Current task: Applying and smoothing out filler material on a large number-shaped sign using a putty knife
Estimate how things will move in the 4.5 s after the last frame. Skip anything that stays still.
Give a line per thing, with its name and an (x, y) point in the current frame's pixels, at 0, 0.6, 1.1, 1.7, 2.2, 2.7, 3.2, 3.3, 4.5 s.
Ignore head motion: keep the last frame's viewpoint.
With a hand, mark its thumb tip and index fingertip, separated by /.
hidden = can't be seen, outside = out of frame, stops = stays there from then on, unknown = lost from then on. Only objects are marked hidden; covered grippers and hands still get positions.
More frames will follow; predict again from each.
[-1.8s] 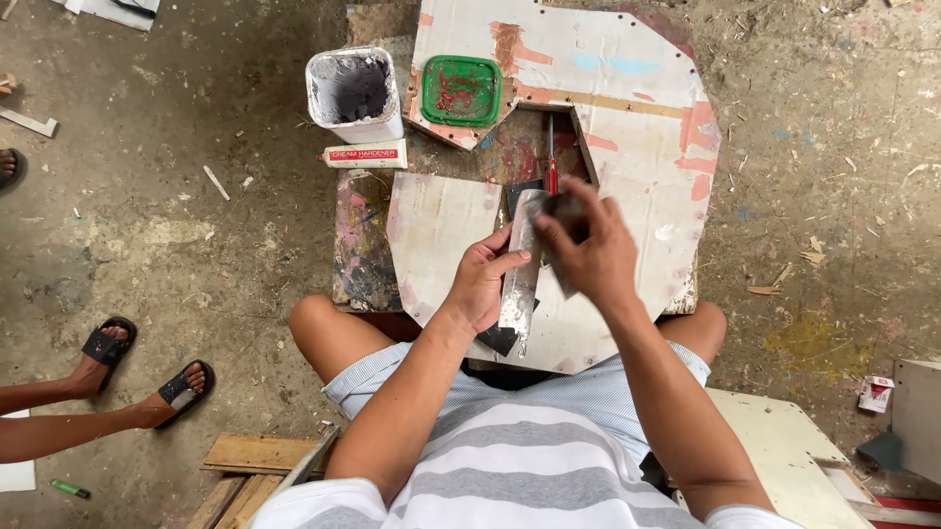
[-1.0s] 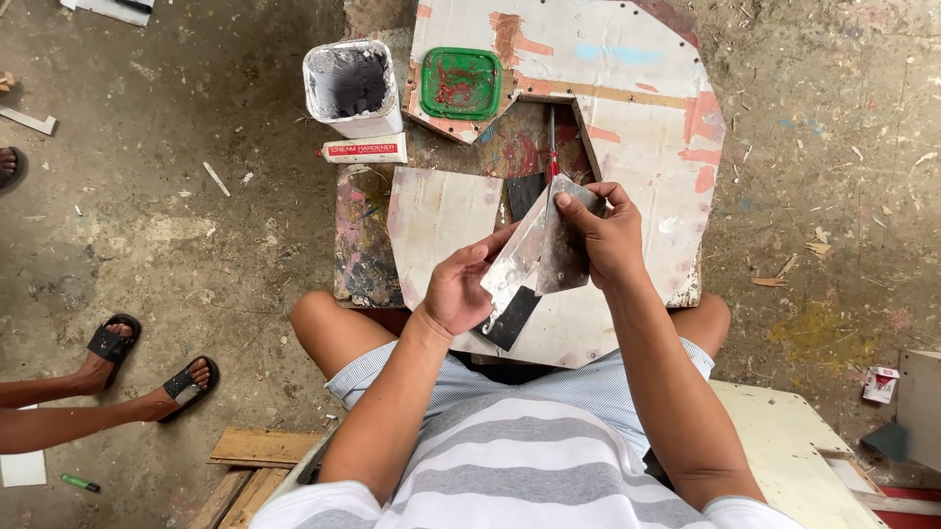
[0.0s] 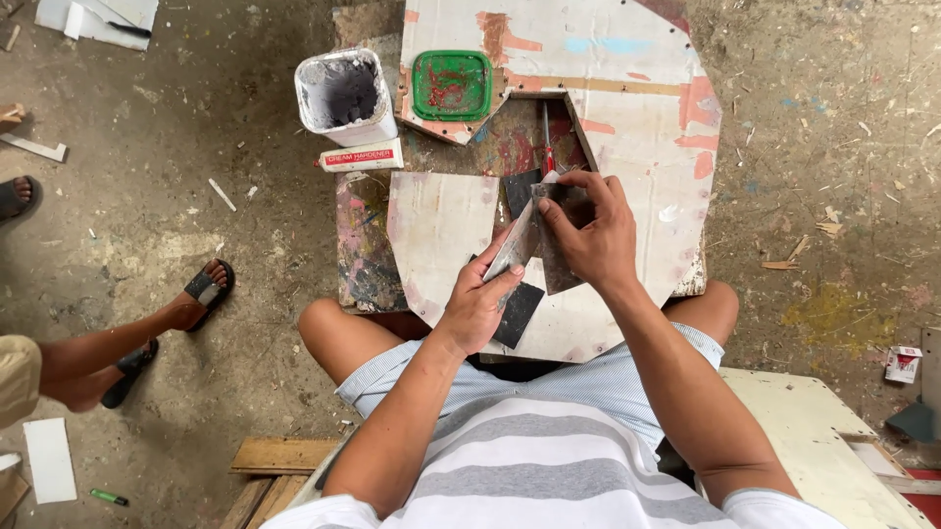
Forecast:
narrow metal putty blade: (520, 238) (527, 222) (518, 246) (535, 224) (531, 235) (526, 226) (522, 211) (523, 214) (526, 231)
wide metal scraper: (560, 241) (548, 272) (557, 246) (576, 245) (600, 227) (579, 239) (553, 265) (571, 245) (618, 324)
left hand: (520, 269)/(517, 223) (515, 288)/(512, 241) (514, 291)/(515, 233) (506, 272)/(523, 223) (509, 260)/(508, 245) (498, 256)/(507, 246) (493, 244)/(506, 237) (493, 242)/(507, 233) (512, 239)/(514, 241)
right hand: (540, 204)/(560, 181) (518, 237)/(531, 209) (530, 214)/(548, 186) (574, 201)/(572, 173) (583, 190)/(602, 159) (547, 226)/(557, 198) (533, 247)/(537, 221) (538, 244)/(540, 218) (580, 257)/(563, 267)

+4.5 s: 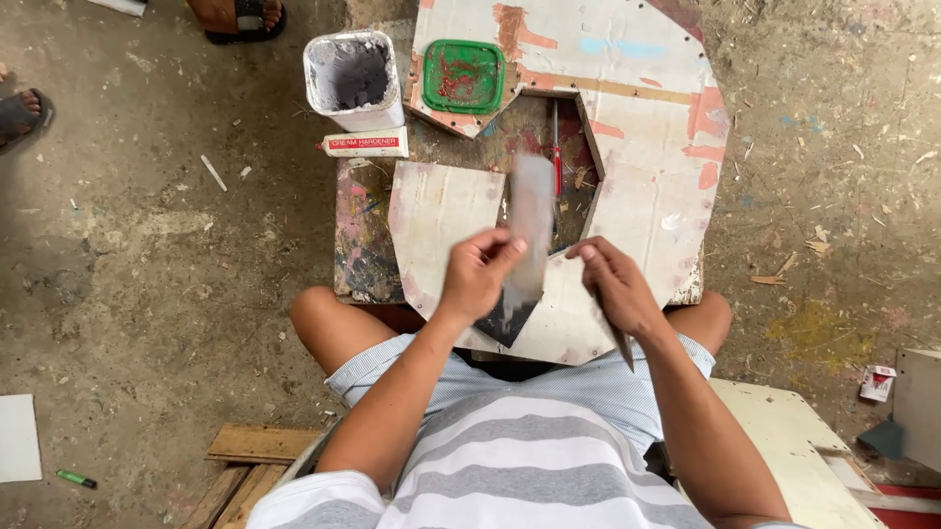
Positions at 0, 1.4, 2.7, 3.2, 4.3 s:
narrow metal putty blade: (529, 228) (596, 254) (546, 273) stops
wide metal scraper: (616, 326) (643, 355) (685, 291) (722, 214) (724, 251)
large white number-shaped sign: (628, 110) (628, 110) (629, 110) (624, 102) (625, 142)
dusty black sandpaper square: (506, 316) (495, 303) (462, 295) stops
left hand: (516, 235)/(518, 237) (510, 286)/(500, 249) (493, 202)/(449, 163) (421, 253)/(373, 242) (423, 261)/(372, 257)
right hand: (582, 258)/(564, 267) (603, 297)/(603, 310) (682, 229)/(716, 216) (711, 152)/(736, 146) (739, 192)/(727, 193)

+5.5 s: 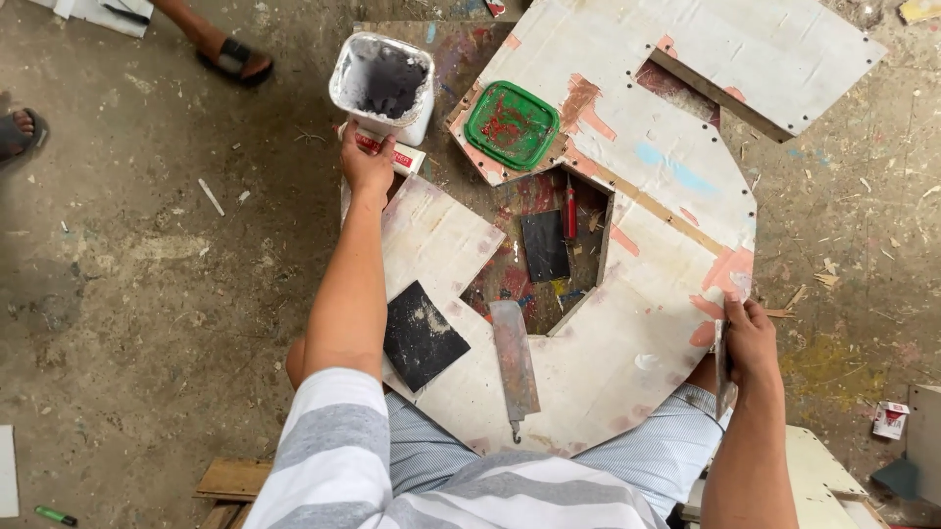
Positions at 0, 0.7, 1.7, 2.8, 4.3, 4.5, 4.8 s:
wide metal scraper: (722, 363) (728, 368) (708, 372) (696, 345) (598, 209) stops
large white number-shaped sign: (644, 220) (639, 221) (630, 244) (637, 237) (617, 219) stops
red-handled screwdriver: (570, 207) (570, 207) (570, 207) (559, 247) (516, 267) stops
cream hardener tube: (388, 151) (390, 130) stops
white tub of grey filler: (382, 85) (398, 68) stops
left hand: (390, 141)/(358, 120) (396, 353)/(359, 347) (380, 325)/(335, 314) (562, 278)/(537, 282) (461, 251)/(447, 227) stops
right hand: (731, 292)/(723, 314) (724, 294)/(716, 307) (701, 307)/(721, 304) (696, 274)/(723, 273) (533, 169)/(533, 153) (531, 169)/(530, 158) (523, 176)/(519, 170)

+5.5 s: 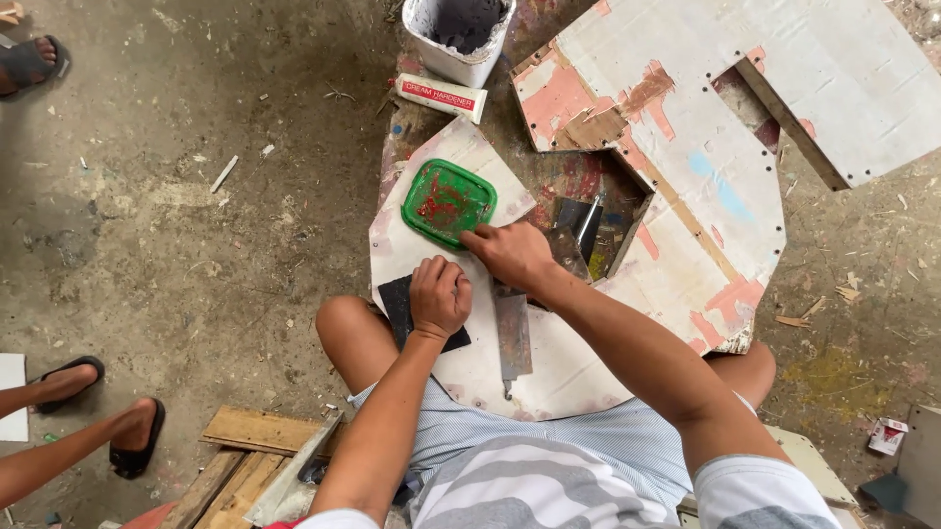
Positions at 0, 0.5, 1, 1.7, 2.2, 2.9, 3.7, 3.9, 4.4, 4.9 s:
wide metal scraper: (518, 288) (513, 188) (584, 162) (526, 144) (503, 140) (431, 196) (472, 167) (471, 167) stops
green plastic lid: (448, 204) (446, 203) (446, 203) (446, 203) (446, 203) (414, 216) stops
left hand: (462, 276)/(457, 285) (474, 277)/(468, 279) (474, 276)/(466, 278) (478, 270)/(465, 240) (480, 270)/(465, 255) stops
right hand: (483, 242)/(475, 239) (478, 145)/(488, 141) (567, 115)/(583, 99) (533, 177)/(488, 153) (494, 163)/(474, 139) (440, 205)/(417, 178) (448, 198)/(440, 159) (446, 198)/(438, 157) (442, 197)/(435, 153) (438, 196)/(433, 151)

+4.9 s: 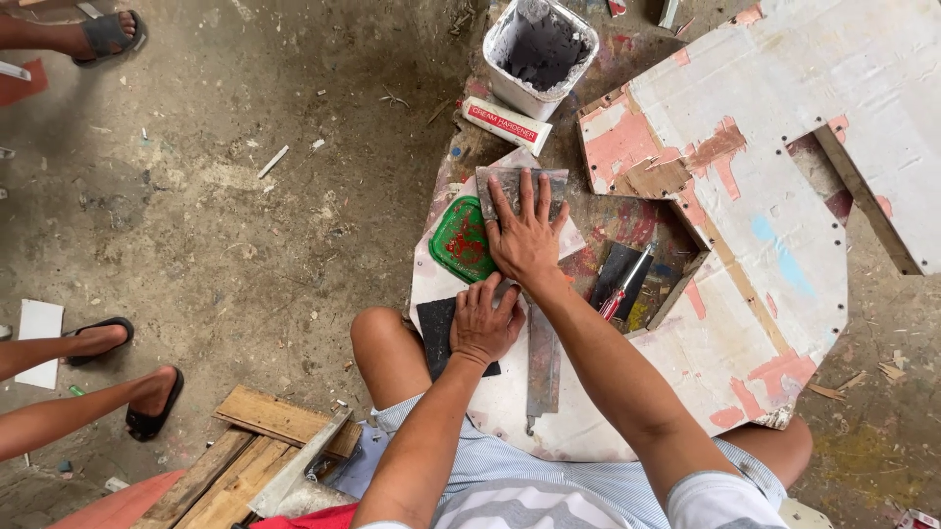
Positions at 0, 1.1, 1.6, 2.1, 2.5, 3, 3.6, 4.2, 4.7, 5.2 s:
wide metal scraper: (522, 195) (527, 190) (529, 188) (527, 183) (537, 200) (532, 181) (643, 160) (659, 154) stops
left hand: (514, 301)/(516, 291) (517, 303)/(513, 301) (518, 302)/(514, 298) (517, 303)/(513, 295) (521, 305)/(515, 303) (518, 303)/(515, 298) (516, 300)/(516, 293) (515, 301)/(516, 294) (521, 306)/(508, 300) (468, 309)/(473, 315)
right hand: (491, 223)/(492, 178) (493, 225)/(491, 186) (491, 220)/(493, 181) (487, 213)/(496, 177) (501, 228)/(508, 190) (496, 210)/(502, 172) (637, 186)/(625, 155) (493, 206)/(512, 161) (507, 243)/(539, 202) (520, 342)/(523, 325)

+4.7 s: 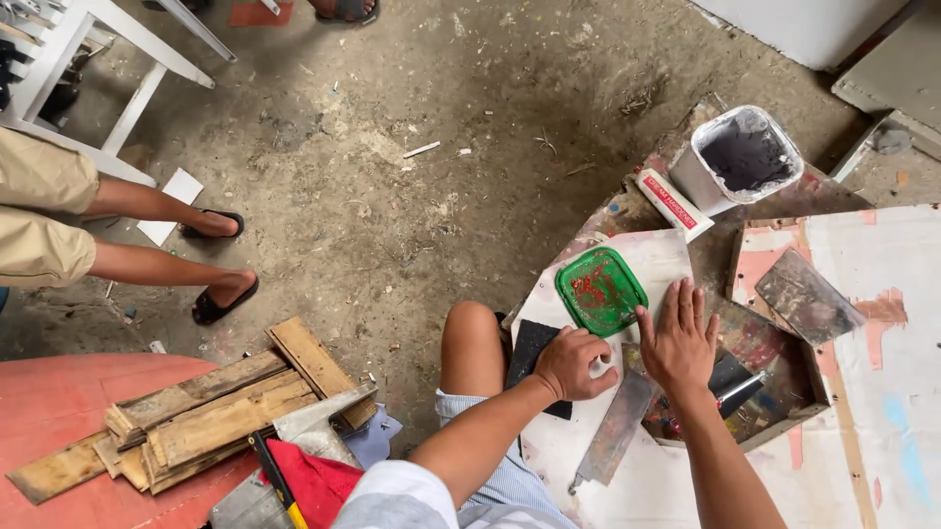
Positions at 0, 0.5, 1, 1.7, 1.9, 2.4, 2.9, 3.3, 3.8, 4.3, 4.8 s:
dusty black sandpaper square: (531, 361) (531, 361) (547, 369) (552, 397) stops
small black sandpaper piece: (734, 386) (734, 386) (734, 386) (734, 386) (734, 386) (732, 370) (713, 307) (687, 276) (697, 248) (695, 270) (701, 267)
left hand: (618, 370)/(606, 358) (586, 346)/(583, 353) (546, 371)/(524, 312) (556, 394)/(556, 331) (561, 337)/(550, 288) (571, 276)/(554, 247) (576, 270)/(557, 244) stops
right hand: (635, 307)/(674, 286) (604, 401)/(612, 388) (677, 401)/(678, 413) (717, 380)/(746, 353) (715, 379)/(729, 344) (759, 360)/(753, 356) (709, 282)/(701, 268) (669, 270)/(686, 256) (664, 261)/(682, 247) (674, 280)/(687, 264) (691, 279)/(694, 267)

